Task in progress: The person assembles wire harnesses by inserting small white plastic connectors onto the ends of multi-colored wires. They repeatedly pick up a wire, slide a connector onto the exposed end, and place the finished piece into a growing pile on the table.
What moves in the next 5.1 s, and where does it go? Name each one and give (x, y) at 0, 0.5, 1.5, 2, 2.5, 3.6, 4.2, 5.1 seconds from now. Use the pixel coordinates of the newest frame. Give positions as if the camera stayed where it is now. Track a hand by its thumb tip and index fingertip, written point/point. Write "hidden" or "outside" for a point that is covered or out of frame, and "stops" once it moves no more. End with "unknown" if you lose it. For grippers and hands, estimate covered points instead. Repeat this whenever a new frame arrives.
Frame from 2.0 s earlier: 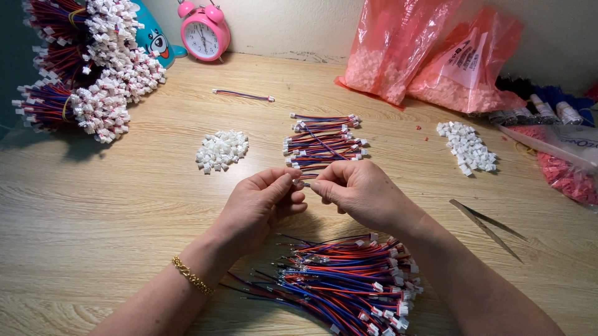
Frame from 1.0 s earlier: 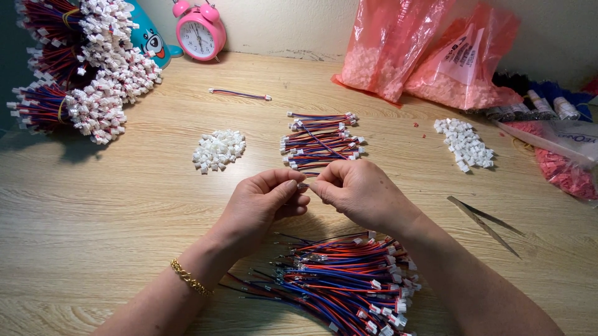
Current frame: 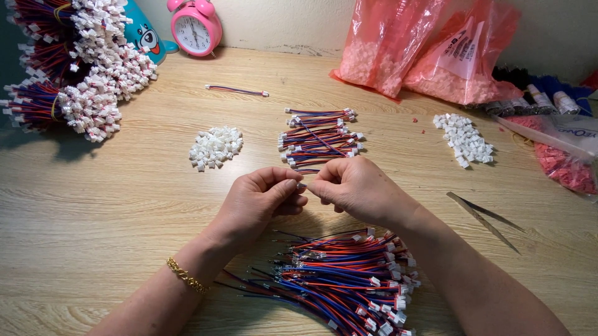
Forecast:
multi-colored wire harness: (307, 186) (306, 184) (307, 164) (307, 168) (304, 166) stops
small white connector: (300, 185) (299, 184) (302, 163) (303, 169) stops
left hand: (294, 182)/(301, 177) (294, 181)/(301, 176) (297, 161)/(302, 153) (299, 167)/(304, 159) (296, 164)/(302, 156) (299, 169)/(303, 163) (295, 167)/(299, 161) (297, 163)/(302, 172)
right hand: (315, 190)/(315, 195) (312, 188)/(314, 194) (311, 170)/(311, 172) (310, 172)/(311, 173) (308, 170)/(309, 171) (308, 170)/(308, 176) stops

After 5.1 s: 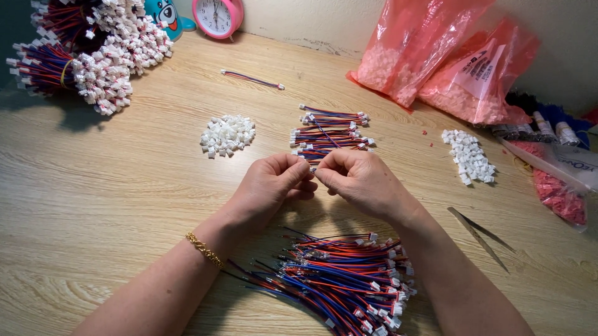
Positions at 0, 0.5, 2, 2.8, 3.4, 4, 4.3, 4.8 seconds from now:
multi-colored wire harness: (315, 170) (313, 167) (312, 169) (312, 169) (324, 172) (332, 174) (322, 171) (322, 171)
small white connector: (312, 169) (311, 166) (307, 165) (309, 167) (305, 165) (308, 166) (283, 171) hidden
multi-colored wire harness: hidden hidden hidden hidden hidden (343, 209) (341, 184) (357, 179)
left hand: (310, 162)/(312, 171) (310, 162)/(313, 170) (306, 160)/(309, 169) (306, 160)/(308, 168) (304, 161)/(301, 148) (309, 168)/(312, 155) (281, 130)/(285, 119) (344, 183)/(348, 179)
right hand: (318, 174)/(318, 177) (315, 172)/(311, 175) (314, 174)/(311, 176) (314, 172)/(310, 175) (344, 194)/(341, 192) (377, 214)/(384, 225) (375, 194)/(376, 187) (349, 191)/(354, 168)

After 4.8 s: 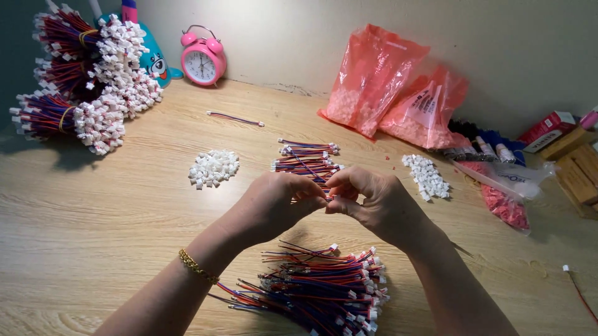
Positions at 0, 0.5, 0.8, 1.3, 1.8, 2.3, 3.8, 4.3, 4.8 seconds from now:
multi-colored wire harness: (328, 199) (314, 202) (299, 205) (286, 198) stops
left hand: (317, 203)/(321, 200) (279, 201)/(281, 202) (281, 206)/(282, 209) (275, 195)/(278, 192) stops
right hand: (322, 210)/(324, 190) (343, 207)/(341, 195) (312, 204)/(308, 196) (295, 198)/(292, 202) (291, 197)/(289, 199) (292, 189)/(292, 192) (295, 191)/(289, 185) (290, 194)/(287, 194) (290, 194)/(288, 195)

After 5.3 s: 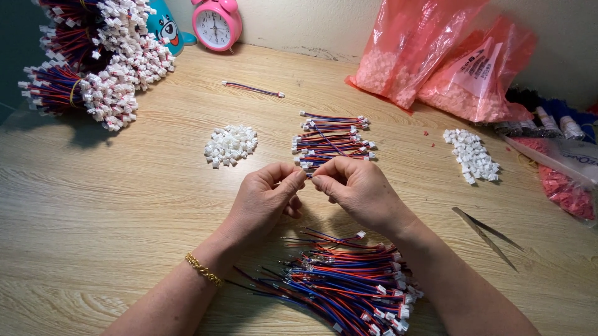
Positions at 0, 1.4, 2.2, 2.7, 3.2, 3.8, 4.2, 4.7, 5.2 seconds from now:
small white connector: hidden hidden hidden hidden hidden hidden (235, 156) (269, 166) (306, 177)
left hand: (303, 172)/(307, 177) (301, 179)/(307, 171) (306, 179)/(308, 182) (305, 177)/(308, 182) (301, 175)/(306, 183) (275, 162)/(276, 157) (230, 165)/(234, 159) (273, 163)/(273, 162) (304, 174)/(313, 173)
right hand: (316, 180)/(312, 178) (321, 175)/(316, 179) (317, 180)/(313, 185) (319, 179)/(316, 184) (313, 181)/(312, 184) (323, 179)/(323, 182) (324, 176)/(322, 180) (325, 174)/(322, 177) (325, 182)/(321, 186)

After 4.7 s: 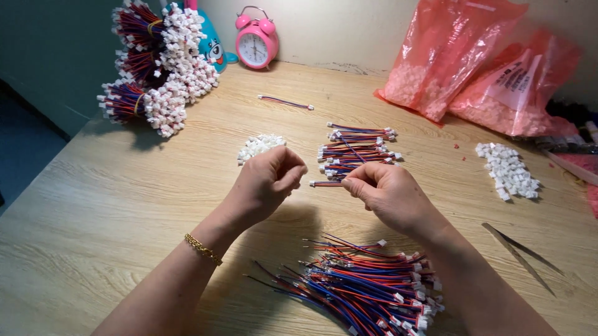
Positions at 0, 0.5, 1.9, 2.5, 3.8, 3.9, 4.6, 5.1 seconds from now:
multi-colored wire harness: (344, 183) (339, 190) (338, 192) (337, 193) (338, 196) (337, 194) (350, 184) (343, 184)
small white connector: (297, 173) (330, 185) (331, 189) (329, 188) (335, 195) (335, 193) (327, 179) (315, 184)
multi-colored wire harness: hidden hidden hidden hidden hidden hidden (354, 243) (371, 231)
left hand: (301, 170)/(300, 169) (328, 182)/(337, 181) (328, 183)/(336, 184) (325, 182)/(335, 184) (335, 189)/(342, 189) (335, 190)/(343, 189) (329, 181)/(332, 160) (335, 239)/(329, 233)
right hand: (349, 182)/(346, 185) (348, 190)/(344, 194) (348, 193)/(347, 199) (348, 196)/(348, 201) (346, 196)/(344, 203) (343, 195)/(342, 202) (385, 246)/(383, 241) (402, 235)/(404, 237)

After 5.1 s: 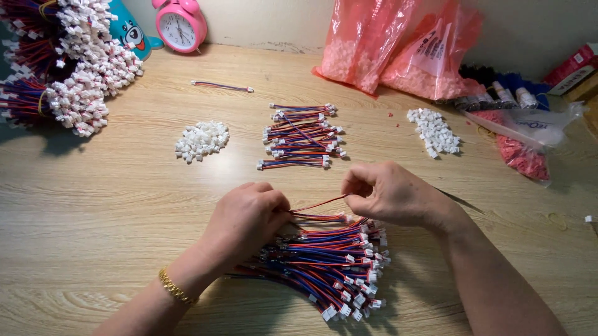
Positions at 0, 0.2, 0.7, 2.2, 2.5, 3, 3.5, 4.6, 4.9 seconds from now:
multi-colored wire harness: (319, 203) (335, 191) (336, 170) (282, 171) (281, 169) (279, 166) (280, 166) (283, 173) (282, 171)
multi-colored wire harness: (318, 218) (303, 221) (292, 220) stops
left hand: (287, 217)/(281, 213) (273, 219)/(267, 204) (332, 175)/(336, 176) (273, 172)/(273, 170) (271, 168)/(274, 172) (270, 165)/(273, 169) (272, 166)/(275, 171) (277, 172)/(279, 173) (276, 171)/(279, 170)
right hand: (347, 202)/(349, 204) (368, 180)/(360, 179) (342, 176)/(334, 172) (291, 175)/(291, 179) (287, 171)/(287, 174) (284, 166)/(281, 167) (287, 169)/(284, 169) (291, 175)/(286, 177) (292, 172)/(287, 175)

